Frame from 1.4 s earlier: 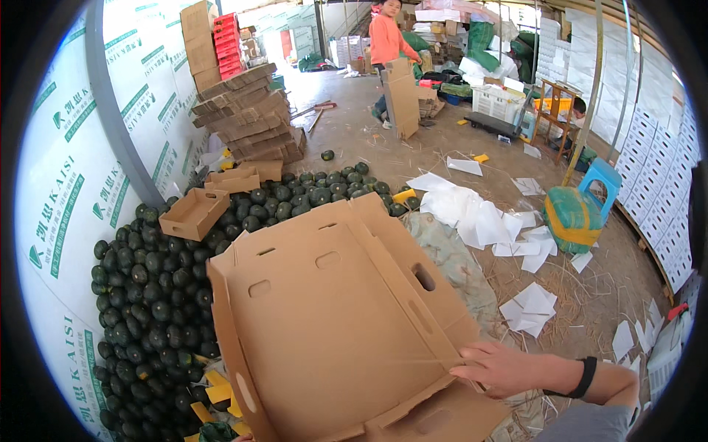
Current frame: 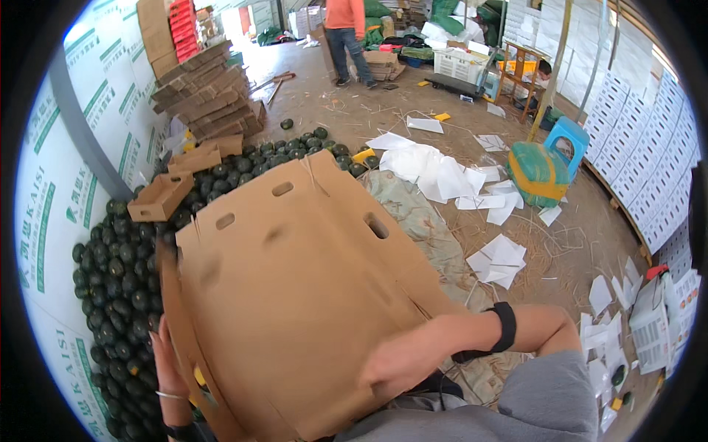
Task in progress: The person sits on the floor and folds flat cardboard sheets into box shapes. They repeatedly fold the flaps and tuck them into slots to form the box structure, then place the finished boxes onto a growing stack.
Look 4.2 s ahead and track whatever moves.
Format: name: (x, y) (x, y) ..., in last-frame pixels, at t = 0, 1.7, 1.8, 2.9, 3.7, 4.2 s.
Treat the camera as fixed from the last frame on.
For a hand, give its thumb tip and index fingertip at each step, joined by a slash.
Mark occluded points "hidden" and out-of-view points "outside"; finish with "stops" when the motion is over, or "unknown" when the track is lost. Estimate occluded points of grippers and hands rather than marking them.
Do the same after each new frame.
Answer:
brown cardboard box: (290, 326) (154, 198) stops
brown cardboard box: hidden (243, 289) (235, 288) (225, 288) (232, 298) (271, 386)
left hand: (158, 332)/(167, 313) (245, 366)/(215, 338) (245, 365)/(213, 334) (254, 386)/(232, 370) (160, 325)/(175, 309) (204, 339)/(205, 343)
right hand: (374, 369)/(354, 359) (414, 285)/(413, 248) (413, 285)/(408, 246) (413, 307)/(409, 282) (393, 373)/(363, 364) (373, 258)/(360, 241)

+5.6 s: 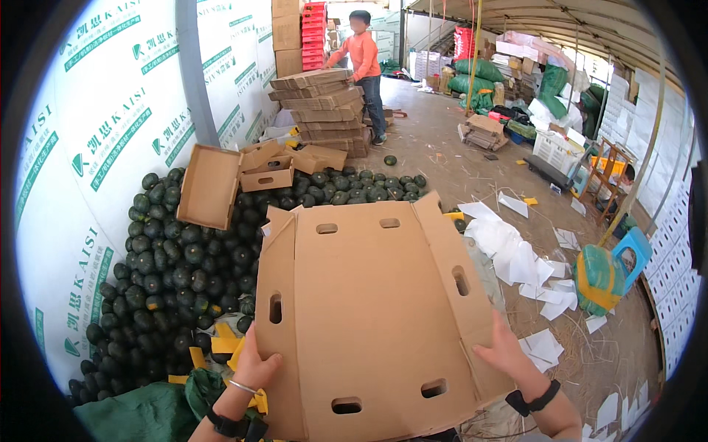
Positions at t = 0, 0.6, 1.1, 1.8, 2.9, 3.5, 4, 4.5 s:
brown cardboard box: (374, 315) (375, 322) (365, 308) (364, 310) (377, 393) (219, 198) stops
brown cardboard box: hidden hidden hidden hidden (355, 272) (371, 314) (374, 316) (364, 324)
left hand: (284, 354)/(271, 319) (259, 320)/(247, 326) (279, 387)/(273, 366) (310, 391)/(321, 368) (316, 358)/(307, 340) (253, 338)/(237, 316) (341, 389)/(341, 356) (262, 419)/(261, 406)
right hand: (472, 346)/(484, 307) (506, 292)/(513, 290) (472, 368)/(473, 354) (440, 375)/(432, 368) (438, 344)/(431, 322) (479, 344)/(493, 313) (449, 364)/(435, 345) (483, 383)/(480, 378)

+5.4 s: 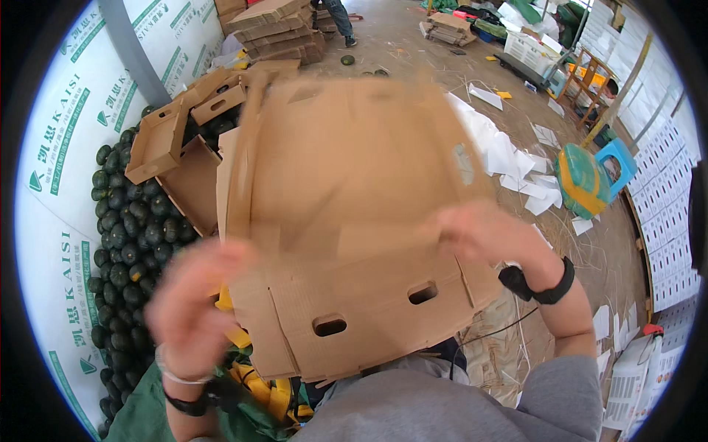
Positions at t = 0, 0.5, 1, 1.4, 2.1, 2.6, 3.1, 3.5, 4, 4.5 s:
brown cardboard box: (348, 171) (325, 281) (343, 298) (348, 312) (173, 87) stops
brown cardboard box: hidden (337, 167) (337, 167) (337, 167) (341, 227) (357, 213) (354, 200) (346, 191) (343, 210) (323, 285)
left hand: (223, 321)/(218, 275) (201, 252)/(221, 242) (188, 257)/(222, 269) (265, 276)/(254, 262) (255, 300)/(236, 274) (293, 313)/(290, 274) (247, 354)/(250, 343) (242, 321)/(230, 301) (285, 341)/(291, 317) (191, 258)/(212, 241)
right hand: (439, 250)/(435, 242) (438, 212)/(430, 182) (409, 198)/(394, 204) (382, 234)/(379, 222) (456, 247)/(469, 214) (427, 252)/(413, 234) (458, 299)/(455, 290) (430, 268)/(436, 247) (407, 304)/(396, 294) (418, 217)/(410, 189)

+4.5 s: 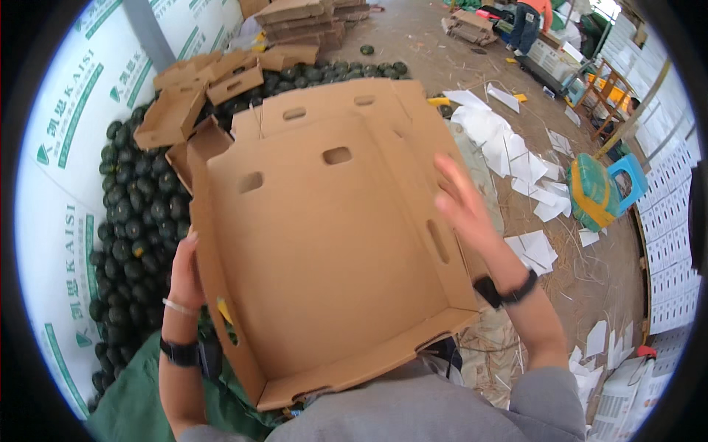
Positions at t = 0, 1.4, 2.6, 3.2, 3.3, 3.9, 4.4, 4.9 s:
brown cardboard box: (326, 271) (196, 59) stops
brown cardboard box: (332, 105) (377, 197) (355, 195) (351, 194) (343, 187) (381, 103) (345, 254) (362, 283)
left hand: (193, 234)/(216, 218) (178, 214)/(167, 199) (172, 223)/(178, 237) (251, 308)/(242, 289) (251, 285)/(242, 270) (165, 239)/(166, 183) (221, 230)/(241, 224) (203, 233)/(242, 240)
right hand: (428, 210)/(422, 181) (446, 239)/(476, 196) (478, 193)/(486, 198) (461, 265)/(463, 235) (458, 249)/(464, 226) (434, 247)/(435, 238) (437, 186)/(430, 162) (431, 193)/(414, 189)

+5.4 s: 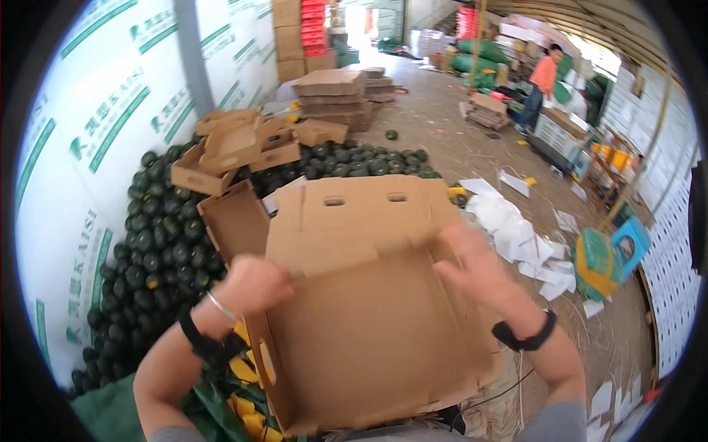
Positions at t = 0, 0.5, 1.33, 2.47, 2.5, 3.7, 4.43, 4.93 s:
brown cardboard box: (365, 337) (239, 137) stops
brown cardboard box: (360, 221) (377, 290) (381, 308) (361, 316) (346, 316) (334, 296) hidden hidden
brown cardboard box: hidden hidden hidden hidden hidden hidden (387, 285) (402, 292)
left hand: (276, 285)/(264, 276) (295, 337)/(268, 310) (242, 367)/(244, 362) (238, 271)/(256, 258) (239, 272)/(257, 262) (254, 257)/(250, 244) (273, 327)/(254, 289) (316, 347)/(333, 319)
right hand: (442, 272)/(447, 251) (478, 321)/(492, 296) (491, 347)/(492, 335) (435, 364)/(433, 352) (436, 356)/(433, 339) (443, 258)/(448, 239) (437, 339)/(445, 309) (462, 337)/(446, 321)

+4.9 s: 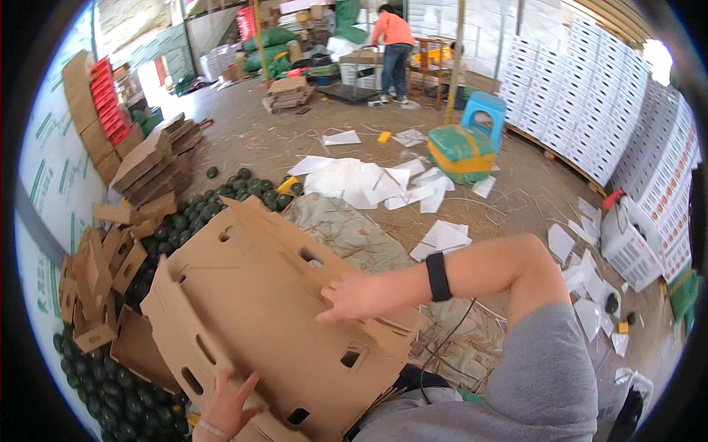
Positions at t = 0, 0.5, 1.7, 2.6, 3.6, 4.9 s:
brown cardboard box: (271, 320) (262, 327) (236, 307) (238, 304) (256, 357) (98, 272)
left hand: (255, 409)/(245, 379) outside (200, 423)/(181, 406) (248, 404)/(244, 393) (174, 405)/(177, 393) (90, 355)/(83, 344)
right hand: (354, 318)/(329, 315) (388, 346)/(374, 337) (337, 328)/(328, 310) (312, 346)/(307, 344) (292, 320)/(278, 300) (308, 195)/(310, 158)

